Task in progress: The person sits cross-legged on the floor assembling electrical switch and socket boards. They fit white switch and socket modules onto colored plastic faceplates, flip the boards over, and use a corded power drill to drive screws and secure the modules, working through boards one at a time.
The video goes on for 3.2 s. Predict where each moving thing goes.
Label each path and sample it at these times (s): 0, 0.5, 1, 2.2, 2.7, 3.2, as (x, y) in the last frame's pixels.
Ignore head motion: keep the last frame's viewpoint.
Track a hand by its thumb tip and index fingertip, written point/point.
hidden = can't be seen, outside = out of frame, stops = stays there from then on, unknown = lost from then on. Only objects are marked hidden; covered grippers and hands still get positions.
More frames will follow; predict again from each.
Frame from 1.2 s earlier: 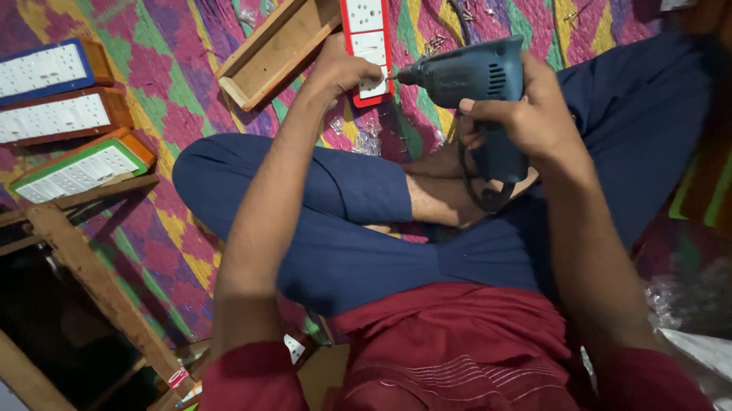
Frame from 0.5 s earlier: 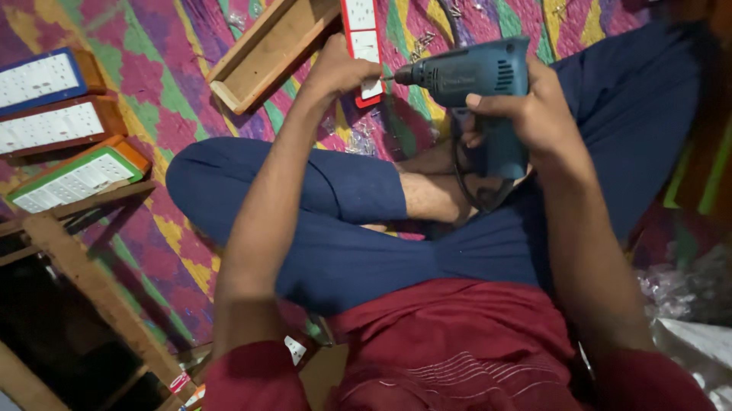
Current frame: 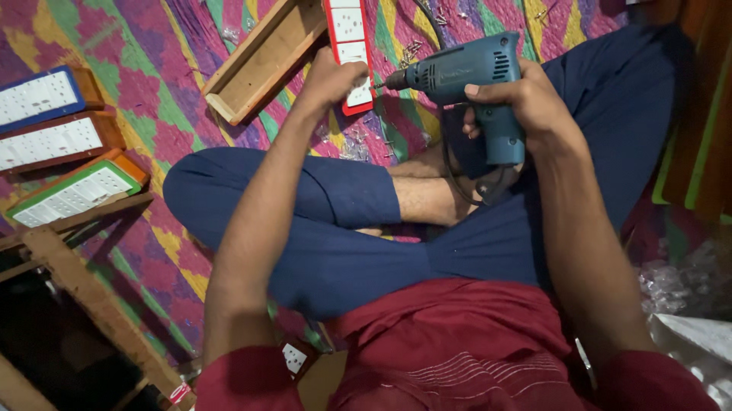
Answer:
teal corded power drill: (475, 78) (471, 80) (471, 84) (459, 90) (454, 89) (441, 104)
left hand: (363, 69)/(365, 71) (366, 70)/(367, 70) (357, 96)/(359, 84) (345, 114)/(333, 97) (342, 114)/(328, 97) (333, 109)/(325, 103)
right hand: (471, 92)/(472, 77) (466, 97)/(467, 80) (465, 111)/(468, 70) (457, 115)/(452, 83) (453, 114)/(448, 83) (432, 130)/(439, 90)

